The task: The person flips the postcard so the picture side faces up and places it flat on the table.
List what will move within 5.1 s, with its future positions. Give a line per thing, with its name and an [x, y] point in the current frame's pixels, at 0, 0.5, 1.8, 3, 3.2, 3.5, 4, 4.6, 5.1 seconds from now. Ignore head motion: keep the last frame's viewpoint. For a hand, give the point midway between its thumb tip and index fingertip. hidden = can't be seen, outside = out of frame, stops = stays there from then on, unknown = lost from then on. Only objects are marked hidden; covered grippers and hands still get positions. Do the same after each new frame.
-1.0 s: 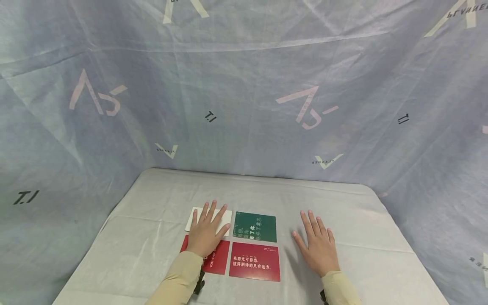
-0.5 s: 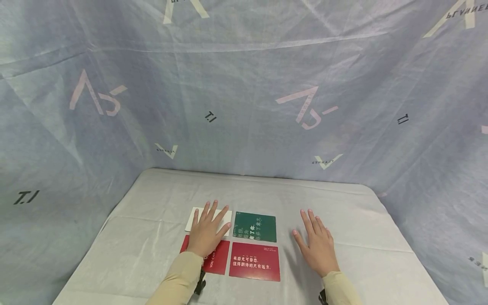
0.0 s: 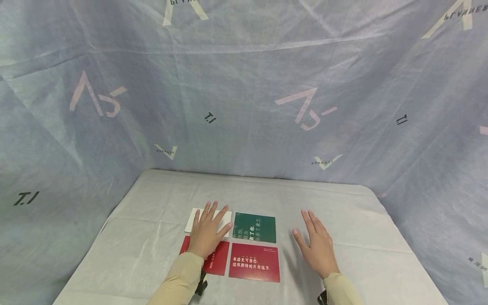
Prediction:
left hand: [229, 216] [232, 217] [234, 223] [238, 234] [238, 235] [238, 236] [238, 239] [239, 243] [239, 245]
right hand: [299, 221] [300, 221] [294, 226] [291, 232] [290, 234] [289, 236] [287, 239] [285, 245] [283, 249]

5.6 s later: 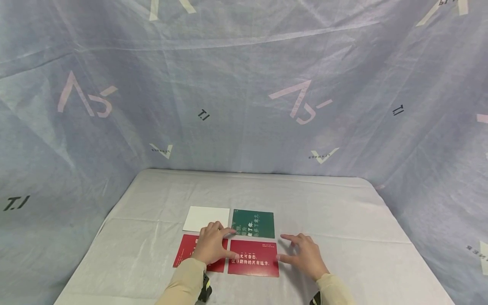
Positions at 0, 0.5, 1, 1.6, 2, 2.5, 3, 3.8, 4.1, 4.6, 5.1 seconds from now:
left hand: [238, 246] [238, 249] [237, 251] [237, 252] [237, 253] [238, 254] [238, 253] [238, 251] [235, 254] [234, 262] [234, 260]
right hand: [279, 249] [277, 251] [275, 253] [274, 254] [274, 255] [274, 257] [274, 257] [276, 261] [277, 262] stops

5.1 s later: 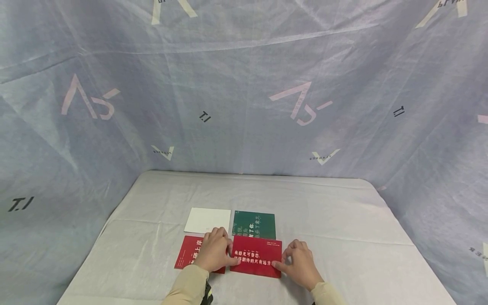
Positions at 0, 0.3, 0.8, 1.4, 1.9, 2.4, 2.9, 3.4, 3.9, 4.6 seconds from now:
red postcard with white back: [256, 257] [257, 255] [257, 252] [259, 246] [260, 242] [262, 241] [262, 240] [263, 238] [264, 239] [264, 243]
left hand: [235, 261] [235, 260] [236, 257] [237, 252] [239, 247] [243, 243] [243, 244] [243, 242] [241, 242] [238, 237]
right hand: [279, 266] [279, 265] [280, 262] [281, 257] [282, 252] [284, 249] [285, 245] [287, 238] [291, 236] [287, 241]

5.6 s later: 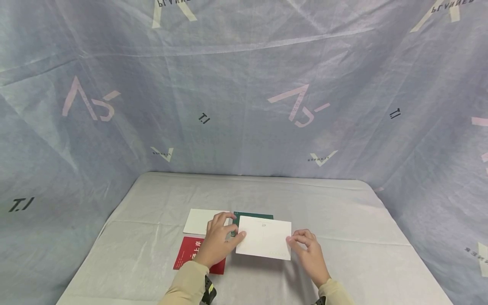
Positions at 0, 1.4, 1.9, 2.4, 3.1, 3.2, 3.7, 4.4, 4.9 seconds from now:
red postcard with white back: [265, 238] [268, 239] [272, 240] [278, 242] [286, 245] [288, 245] [293, 247] [301, 249] [311, 253]
left hand: [242, 237] [247, 242] [251, 244] [256, 245] [265, 247] [267, 247] [272, 249] [280, 252] [290, 257]
right hand: [287, 240] [290, 245] [294, 246] [299, 248] [308, 250] [309, 251] [314, 252] [324, 254] [334, 259]

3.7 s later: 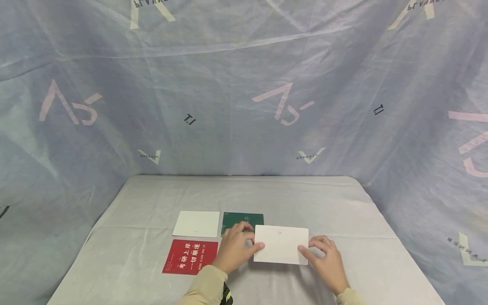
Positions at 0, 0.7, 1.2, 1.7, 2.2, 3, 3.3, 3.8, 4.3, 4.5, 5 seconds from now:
red postcard with white back: [281, 245] [290, 247] [300, 251] [305, 254] [311, 257] [312, 258] stops
left hand: [260, 248] [268, 250] [278, 255] [283, 258] [288, 260] [291, 263] [291, 263] [288, 267] [288, 269] [288, 269] [284, 263]
right hand: [302, 249] [311, 251] [321, 255] [327, 259] [332, 262] [334, 262] [334, 263] [334, 264] [333, 264] [333, 264] [329, 257]

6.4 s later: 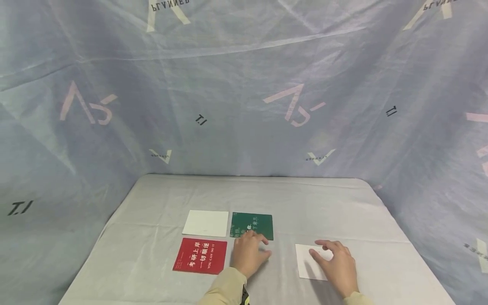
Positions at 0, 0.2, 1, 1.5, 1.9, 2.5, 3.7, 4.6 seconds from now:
left hand: [270, 250] [267, 250] [258, 247] [250, 246] [243, 245] [231, 244] [210, 245] [196, 245]
right hand: [314, 248] [309, 248] [297, 247] [289, 246] [283, 246] [274, 245] [255, 247] [238, 251]

